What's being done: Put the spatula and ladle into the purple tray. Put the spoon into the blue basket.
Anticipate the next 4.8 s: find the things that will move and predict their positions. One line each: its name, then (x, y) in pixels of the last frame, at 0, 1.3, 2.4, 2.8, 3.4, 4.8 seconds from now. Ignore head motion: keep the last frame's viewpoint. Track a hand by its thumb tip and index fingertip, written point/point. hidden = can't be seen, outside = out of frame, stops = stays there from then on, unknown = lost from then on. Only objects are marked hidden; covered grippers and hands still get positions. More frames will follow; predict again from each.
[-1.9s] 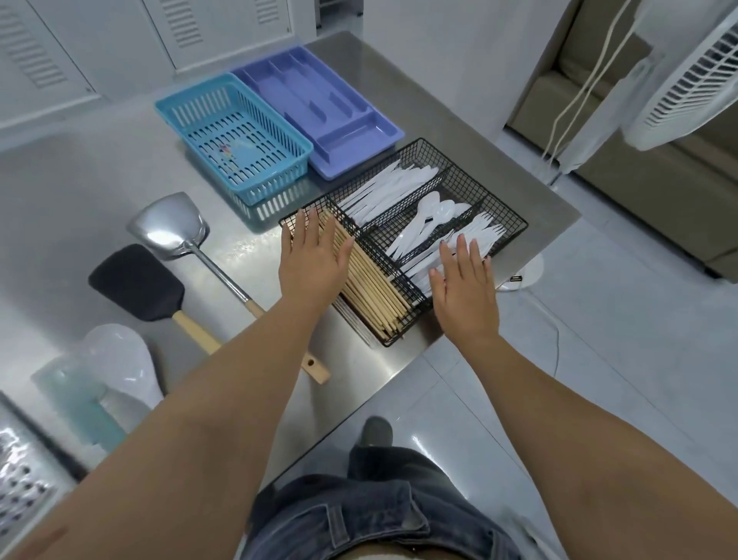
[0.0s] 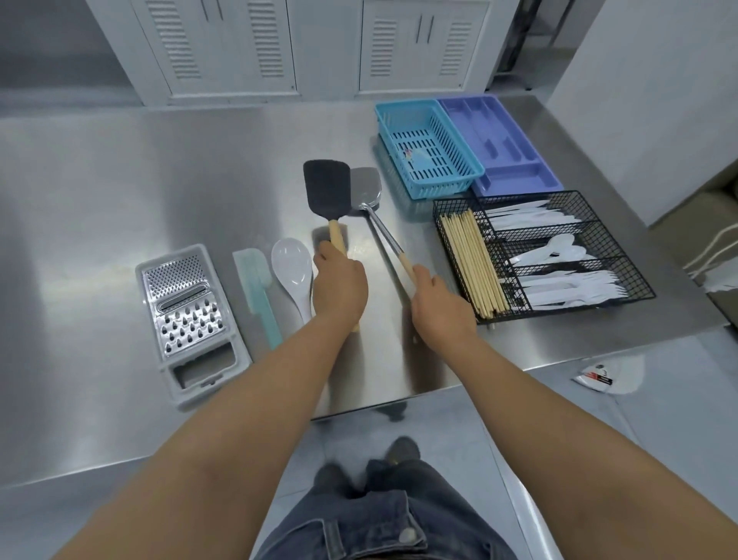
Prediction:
black spatula with wooden handle: (333, 219) (475, 128) (478, 136) (474, 137) stops
steel wok ladle with wooden handle: (386, 236) (515, 125) (510, 131) (509, 134) (511, 143) (511, 143)
left hand: (345, 263)/(331, 252) (487, 143)/(475, 145) (508, 154)/(491, 141) (502, 156)/(487, 143) (503, 155)/(486, 139) (274, 321)/(252, 315)
right hand: (427, 293)/(420, 268) (544, 164)/(538, 149) (540, 168)/(532, 151) (542, 173)/(536, 164) (529, 168)/(532, 149) (324, 317)/(326, 298)

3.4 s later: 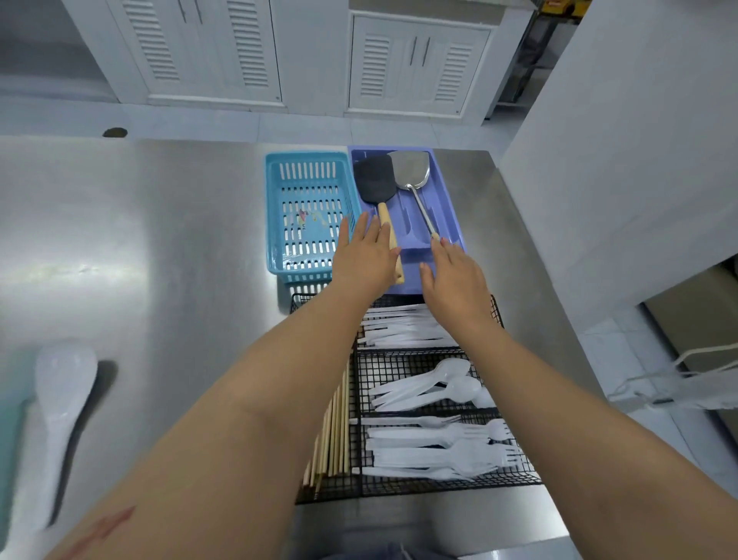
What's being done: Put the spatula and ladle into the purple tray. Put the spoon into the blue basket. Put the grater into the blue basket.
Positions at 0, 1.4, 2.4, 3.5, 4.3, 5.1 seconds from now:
white plastic rice spoon: (60, 410) (70, 397) (322, 228) (327, 218) stops
teal silicone spatula: (12, 421) (4, 414) (244, 227) (289, 206) (284, 236) (284, 236)
left hand: (395, 245)/(383, 218) outside (232, 252)/(221, 250) (301, 232)/(295, 228) (151, 340)/(137, 309) outside
right hand: (426, 265)/(438, 238) (68, 472)/(85, 437) (326, 272)/(331, 253) (331, 238)/(339, 230) (208, 327)/(226, 291) outside

